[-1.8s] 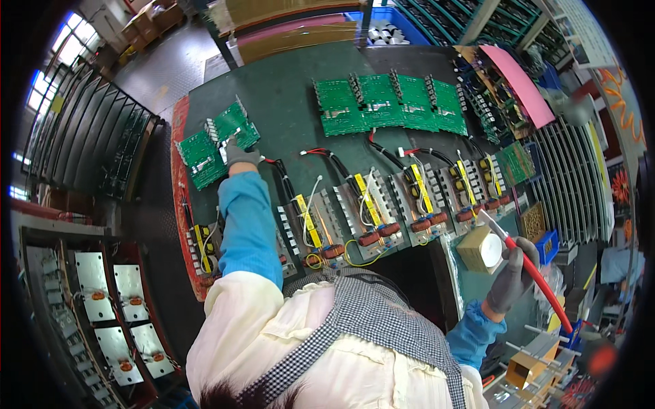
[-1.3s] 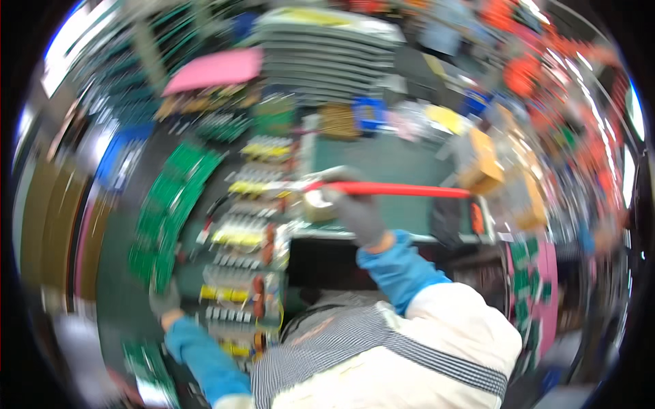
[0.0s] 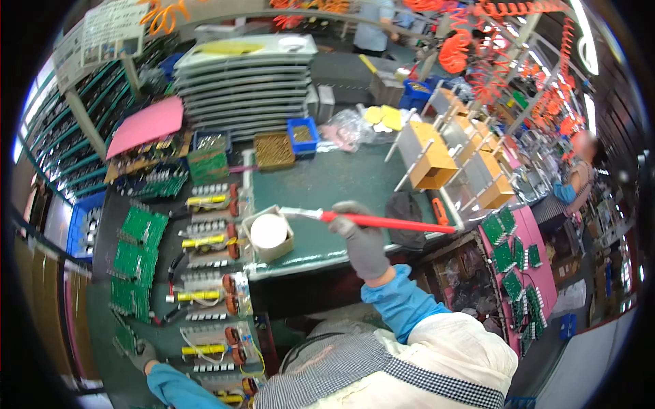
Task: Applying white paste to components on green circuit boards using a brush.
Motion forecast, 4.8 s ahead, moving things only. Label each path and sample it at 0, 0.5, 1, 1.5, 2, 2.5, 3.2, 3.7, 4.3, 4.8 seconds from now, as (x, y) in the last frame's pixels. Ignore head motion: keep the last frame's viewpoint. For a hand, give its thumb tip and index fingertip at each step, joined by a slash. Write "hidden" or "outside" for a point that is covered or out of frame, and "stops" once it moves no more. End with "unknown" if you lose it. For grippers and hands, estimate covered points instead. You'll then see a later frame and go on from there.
red-handled brush: (370, 221) (265, 266) (270, 227) (380, 170) (348, 176) (355, 195) (328, 196) (320, 193) (321, 197) (328, 200)
green circuit board: (125, 335) (128, 350) (155, 331) (250, 257) (282, 248) (270, 244) (270, 248) stops
left hand: (125, 344)/(125, 341) (148, 350)/(138, 350) (180, 385)/(188, 377) (240, 292)/(241, 274) (270, 265)/(269, 254) (268, 263)/(264, 253) (271, 274)/(264, 269) (273, 276)/(266, 272) unknown
right hand: (337, 222)/(336, 209) (237, 259)/(233, 255) (241, 217)/(241, 204) (348, 155)/(345, 150) (331, 177)/(333, 173) (335, 188)/(337, 176) (305, 208)/(311, 209) (302, 209)/(308, 210) (302, 211)/(310, 212) (302, 217)/(309, 218)

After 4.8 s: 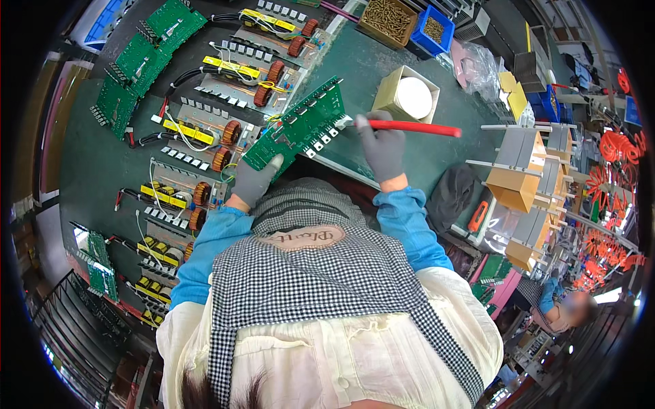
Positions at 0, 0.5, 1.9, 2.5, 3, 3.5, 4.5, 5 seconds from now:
red-handled brush: (403, 126) (402, 135) (377, 151) (380, 158) (455, 126) (426, 155) (425, 166) (443, 160)
green circuit board: (298, 128) (299, 127) hidden (298, 124) (308, 120) (301, 122) (310, 119) (314, 102)
right hand: (360, 120)/(366, 125) (355, 126)/(362, 130) (339, 141)/(346, 143) (342, 143)/(349, 144) (431, 106)/(434, 102) (419, 121)/(426, 112) (395, 130)/(406, 119) (408, 128)/(413, 122)

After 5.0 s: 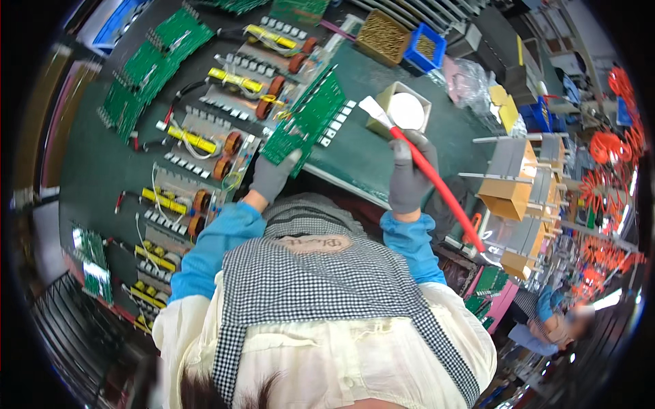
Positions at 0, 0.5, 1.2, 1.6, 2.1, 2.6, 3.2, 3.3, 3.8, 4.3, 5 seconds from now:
red-handled brush: (430, 172) (386, 144) (374, 141) (374, 137) (370, 153) (400, 153) (424, 142) (423, 151) (431, 153) (393, 136) (396, 137)
green circuit board: (308, 121) (304, 128) (303, 128) (304, 128) (301, 129) (300, 129) (311, 149) (314, 149) (296, 147) (285, 148) (283, 148)
left hand: (297, 154)/(294, 142) (293, 160)/(288, 152) (292, 160)/(288, 152) (294, 160)/(289, 152) (292, 161)/(287, 151) (290, 159)/(286, 147) (281, 139)/(291, 134) (276, 140)/(285, 133) (261, 158)/(256, 130) (237, 125)/(250, 130) (237, 120)/(251, 124)
right hand: (396, 143)/(401, 138) (344, 138)/(348, 136) (338, 137)/(343, 141) (338, 137)/(346, 135) (332, 147)/(339, 148) (358, 144)/(363, 145) (407, 125)/(409, 115) (409, 127)/(410, 118) (396, 136)/(399, 124) (354, 138)/(356, 135) (356, 138)/(358, 134)

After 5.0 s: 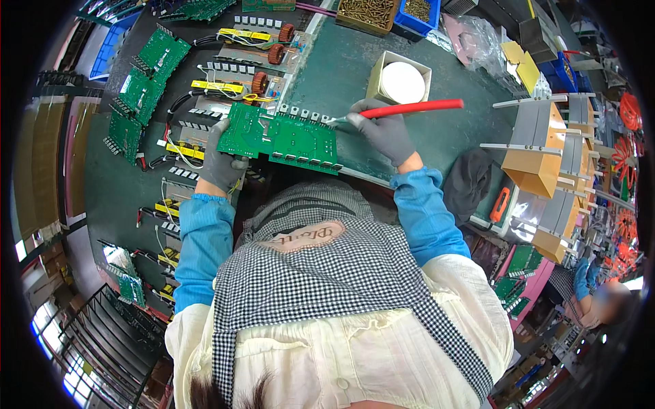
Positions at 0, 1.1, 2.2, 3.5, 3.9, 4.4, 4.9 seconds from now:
red-handled brush: (397, 109) (389, 92) (383, 88) (380, 79) (361, 77) (373, 73) (359, 75)
right hand: (352, 117)/(354, 112) (351, 107)/(352, 102) (342, 104)/(344, 100) (326, 101)/(329, 95) (321, 100)/(322, 95) (321, 94)/(324, 87) (312, 98)/(315, 93)

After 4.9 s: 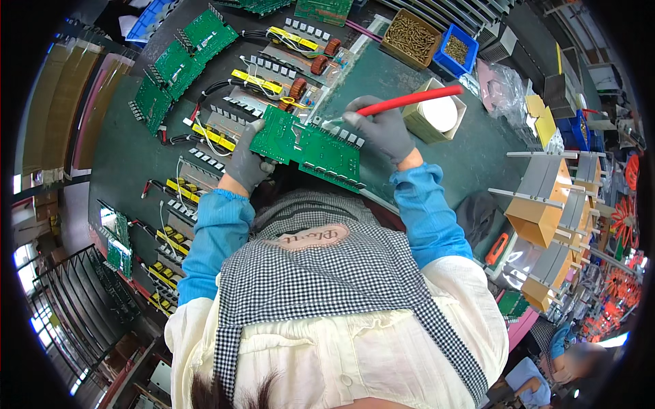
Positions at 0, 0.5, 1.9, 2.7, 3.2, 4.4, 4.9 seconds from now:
red-handled brush: (395, 103) (401, 102) (413, 120) (389, 116) (452, 83) (456, 123) (476, 176)
green circuit board: (307, 146) (309, 145) (310, 147) (311, 147) (279, 136) (114, 180) (114, 180)
left hand: (260, 120)/(274, 126) (261, 119)/(277, 126) (262, 118)/(278, 124) (262, 119)/(279, 128) (236, 131)/(252, 127) (142, 135)/(152, 128) (150, 108)/(155, 103)
right hand: (349, 115)/(351, 111) (351, 110)/(353, 106) (373, 122)/(370, 109) (344, 125)/(344, 117) (424, 66)/(422, 58) (430, 98)/(427, 89) (454, 142)/(452, 135)

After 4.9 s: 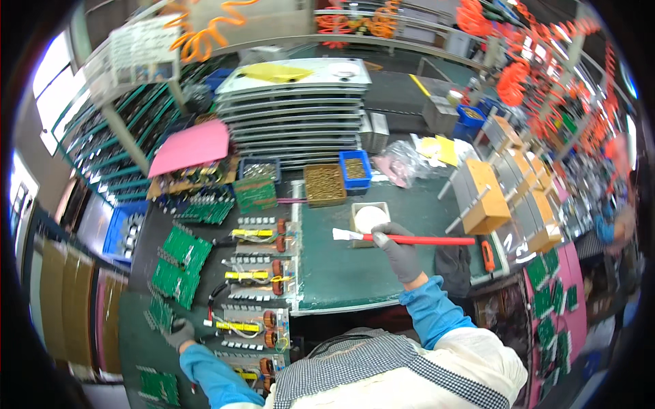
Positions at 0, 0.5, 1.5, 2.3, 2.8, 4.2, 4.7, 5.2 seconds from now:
red-handled brush: (405, 239) (431, 216) (392, 249) (372, 241) (368, 241) (375, 248) (374, 253) (368, 263)
green circuit board: (160, 312) (161, 300) (322, 280) (313, 287) (312, 287) hidden (313, 288) hidden
left hand: (161, 326)/(164, 321) (171, 327)/(180, 321) (315, 298)/(313, 288) (312, 314)/(304, 306) (312, 313)/(304, 306) unknown
right hand: (378, 236)/(375, 232) (403, 208)/(404, 200) (374, 235)/(374, 225) (351, 253)/(359, 255) (350, 253)/(357, 254) (348, 262)/(355, 263) (349, 269)/(355, 269) (346, 274)/(353, 273)

